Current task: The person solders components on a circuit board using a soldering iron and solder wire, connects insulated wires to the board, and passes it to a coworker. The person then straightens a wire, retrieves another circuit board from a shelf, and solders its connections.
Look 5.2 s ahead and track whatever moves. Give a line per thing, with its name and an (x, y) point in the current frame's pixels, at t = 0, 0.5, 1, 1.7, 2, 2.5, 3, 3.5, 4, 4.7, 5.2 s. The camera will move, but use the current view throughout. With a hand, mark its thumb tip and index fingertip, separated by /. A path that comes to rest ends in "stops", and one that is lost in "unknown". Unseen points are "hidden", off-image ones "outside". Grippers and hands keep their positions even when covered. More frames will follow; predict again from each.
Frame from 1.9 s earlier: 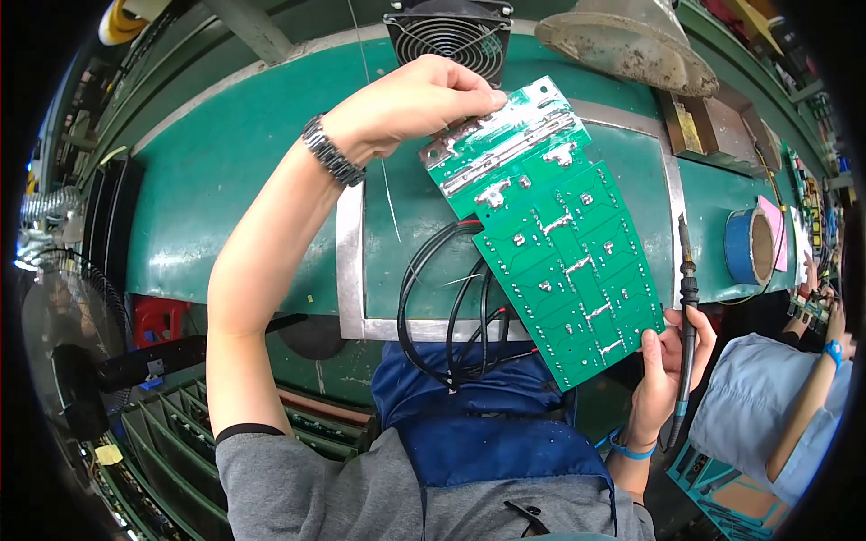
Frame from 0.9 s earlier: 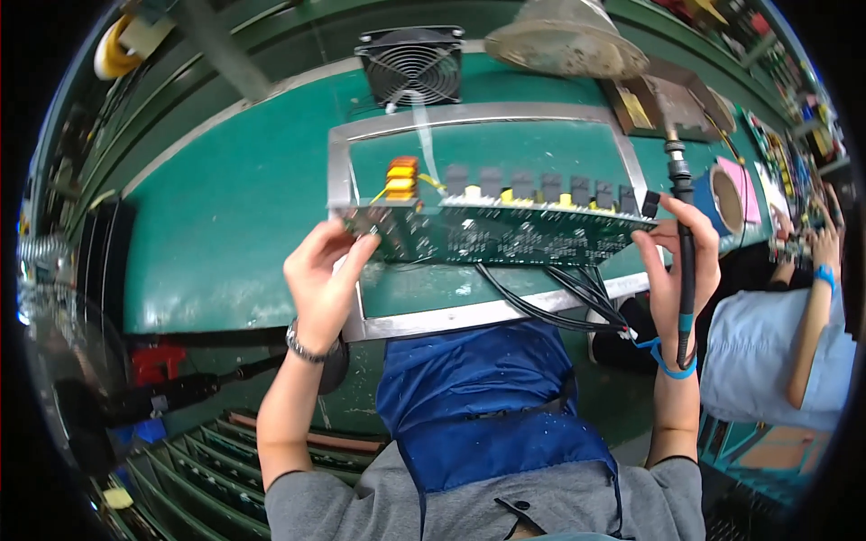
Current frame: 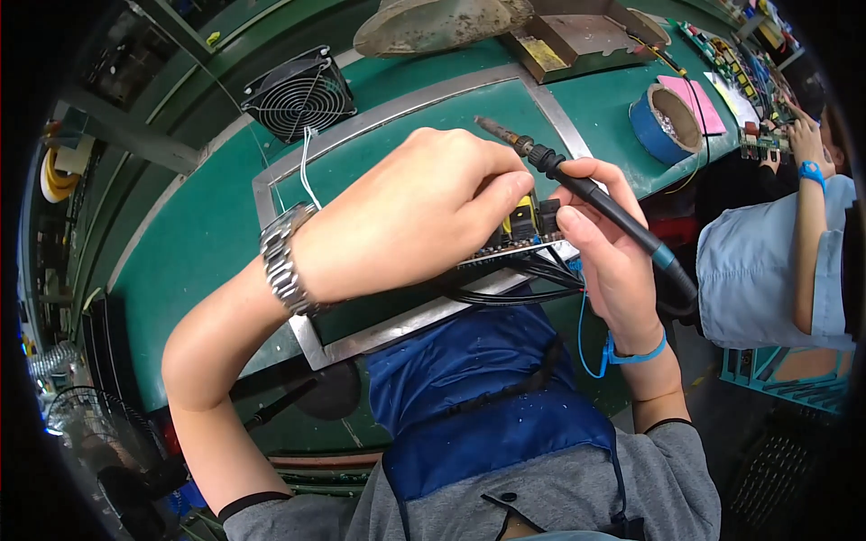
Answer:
green circuit board with yellow transformers and coils: (498, 238) (455, 251) (412, 251) (413, 246) (410, 240) (410, 238) (372, 170) (326, 98) (472, 182) (485, 190) (476, 191)
soldering iron with black and teal handle: (585, 189) (596, 208) (590, 197) (592, 193) (587, 182) (583, 174) (680, 183) (681, 212) (690, 201) (647, 193) (649, 183)
black wire bundle with white connector: (521, 284) (512, 283) (502, 288) (500, 288) (498, 285) (503, 283) (472, 278) (250, 280) (365, 173) (401, 175) (390, 116)
left hand: (524, 183)/(511, 182) (546, 194)/(529, 210) (419, 115)/(432, 197) (268, 135)/(334, 164) (233, 300)/(268, 266) (311, 296)/(307, 291) (233, 225)/(240, 205) (262, 4)/outside (625, 217)/(615, 213) (321, 214)/(376, 116) (361, 132)/(370, 134)
right hand: (567, 215)/(567, 168) (572, 233)/(581, 179) (578, 220)/(587, 173) (588, 212)/(588, 169) (577, 198)/(581, 154) (573, 195)/(576, 153) (675, 202)/(675, 162) (684, 232)/(678, 199) (695, 202)/(681, 177) (644, 197)/(640, 177) (653, 200)/(648, 179)

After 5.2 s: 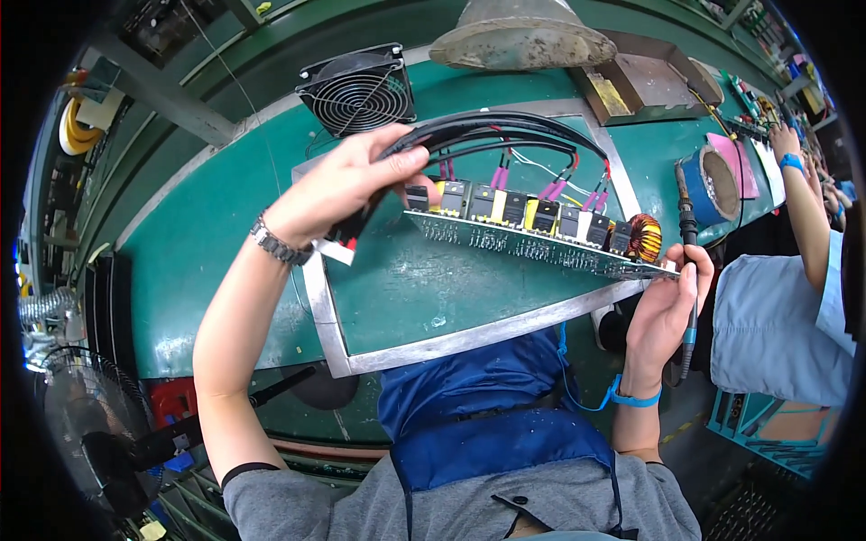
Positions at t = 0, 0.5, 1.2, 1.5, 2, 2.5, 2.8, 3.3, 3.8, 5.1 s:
green circuit board with yellow transformers and coils: (534, 233) (535, 239) (535, 262) (536, 254) (534, 268) (538, 265) (546, 262) (549, 260) (556, 258) (549, 254)
soldering iron with black and teal handle: (690, 250) (690, 225) (683, 207) (682, 205) (682, 204) (681, 202) (683, 207) stops
black wire bundle with white connector: (453, 133) (419, 168) (442, 208) (433, 203) (453, 210) (478, 206) (520, 189) (538, 177) (554, 167) (568, 170)
left hand: (430, 150)/(433, 150) (412, 197)/(427, 213) (382, 244)/(384, 188) (430, 307)/(432, 255) (434, 246)/(462, 255) (471, 243)/(481, 244) (532, 250)/(523, 255) (555, 241)/(540, 250) (558, 244)/(559, 235) (584, 202)/(570, 220)
right hand: (690, 268)/(690, 246) (689, 230)/(689, 212) (686, 208)/(681, 192) (686, 206)/(680, 190) unknown

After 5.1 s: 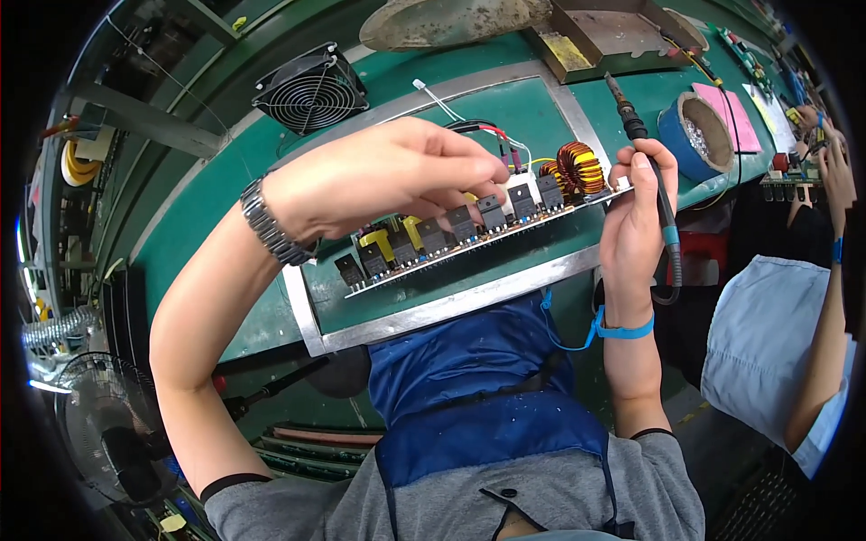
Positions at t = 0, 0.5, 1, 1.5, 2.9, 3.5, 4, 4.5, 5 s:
green circuit board with yellow transformers and coils: (480, 220) (476, 224) (468, 225) (484, 222) (469, 221) (439, 214) (425, 218) (438, 220) (436, 230)
soldering iron with black and teal handle: (649, 162) (650, 160) (649, 154) (651, 157) (660, 64) (615, 42) stops
black wire bundle with white connector: (471, 127) (482, 129) (395, 165) (398, 175) (386, 301) (376, 264) (370, 277) (361, 248) (367, 255)
left hand: (500, 158)/(505, 182) (468, 136)/(492, 178) (391, 244)/(414, 236) (362, 164)/(369, 127) (428, 236)/(459, 215) (366, 210)/(357, 143) (346, 232)/(344, 229) (344, 180)/(346, 176) (352, 187)/(357, 179)
right hand: (643, 156)/(638, 138) (646, 158)/(643, 141) (649, 156)/(644, 141) (651, 164)/(645, 146) (681, 69)/(662, 65) (639, 62)/(614, 64) (487, 241)/(480, 193) (483, 224)/(518, 215) (417, 169)/(446, 158)

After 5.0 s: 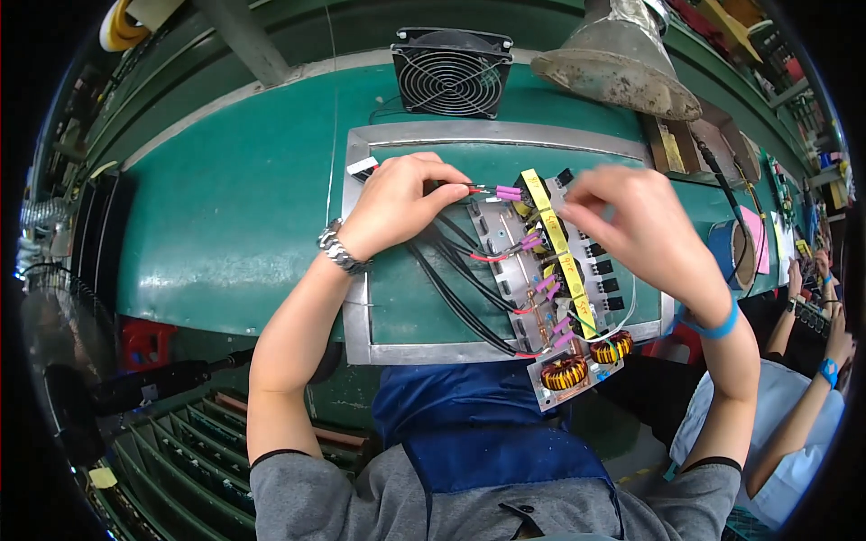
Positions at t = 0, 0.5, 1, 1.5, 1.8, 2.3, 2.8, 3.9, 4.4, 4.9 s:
right hand: (567, 216)/(588, 215) (510, 195)/(516, 195) (505, 194)/(509, 194) (498, 194)/(510, 191) (499, 193)/(509, 183) (505, 196)/(507, 192) (509, 186)/(509, 182) (503, 193)/(511, 186) (488, 192)/(502, 186) (515, 210)/(518, 194)

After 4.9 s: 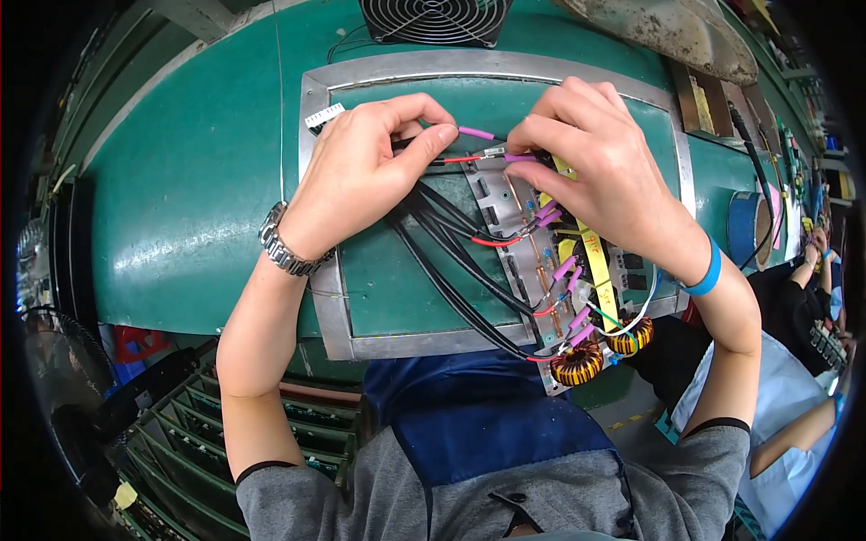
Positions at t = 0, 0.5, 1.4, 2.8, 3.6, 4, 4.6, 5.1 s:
black wire bundle with white connector: (437, 234) (435, 232) (458, 293) (452, 283) (392, 212) (397, 223) stops
left hand: (449, 133)/(438, 140) (449, 128)/(432, 136) (477, 229)/(466, 221) (469, 205)/(452, 208) (514, 312)/(515, 290) (504, 301)/(495, 287) (496, 296)/(490, 281) (496, 296)/(495, 280)
right hand: (524, 169)/(529, 149) (503, 163)/(515, 147) (549, 209)/(548, 195) (534, 234)/(540, 221) (691, 379)/(678, 369) (572, 272)/(568, 255) (556, 265)/(563, 254) (544, 272)/(548, 263)

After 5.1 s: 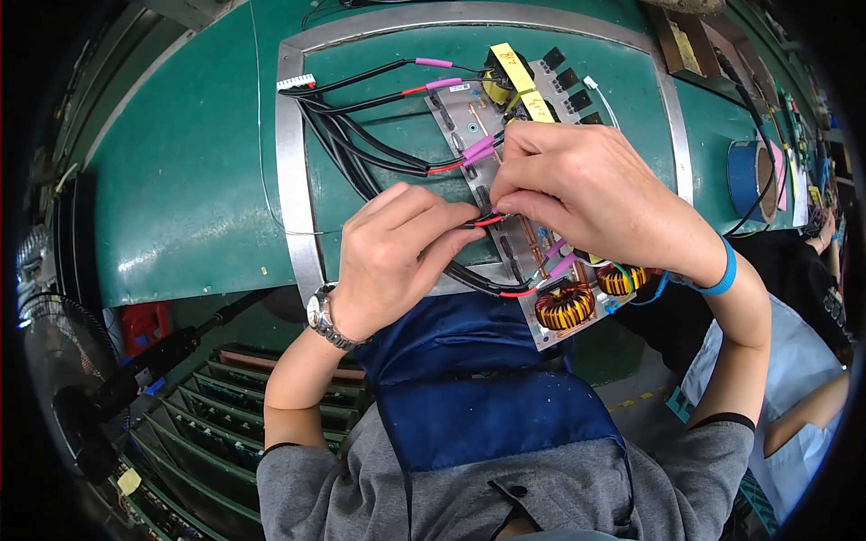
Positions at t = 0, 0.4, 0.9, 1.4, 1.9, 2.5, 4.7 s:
black wire bundle with white connector: (359, 158) (357, 158) (357, 156) (360, 153) (359, 152) (379, 181) (373, 199)
left hand: (471, 234)/(467, 215) (472, 239)/(470, 219) (463, 226)/(465, 219) (464, 215)/(455, 207) (460, 202)/(452, 202) (499, 292)/(497, 277) (459, 267)/(457, 265)
right hand: (517, 201)/(520, 191) (515, 202)/(526, 197) (552, 216)/(553, 188) (555, 218)/(553, 202) (526, 233)/(522, 216) (571, 264)/(566, 245) (531, 292)/(534, 275)

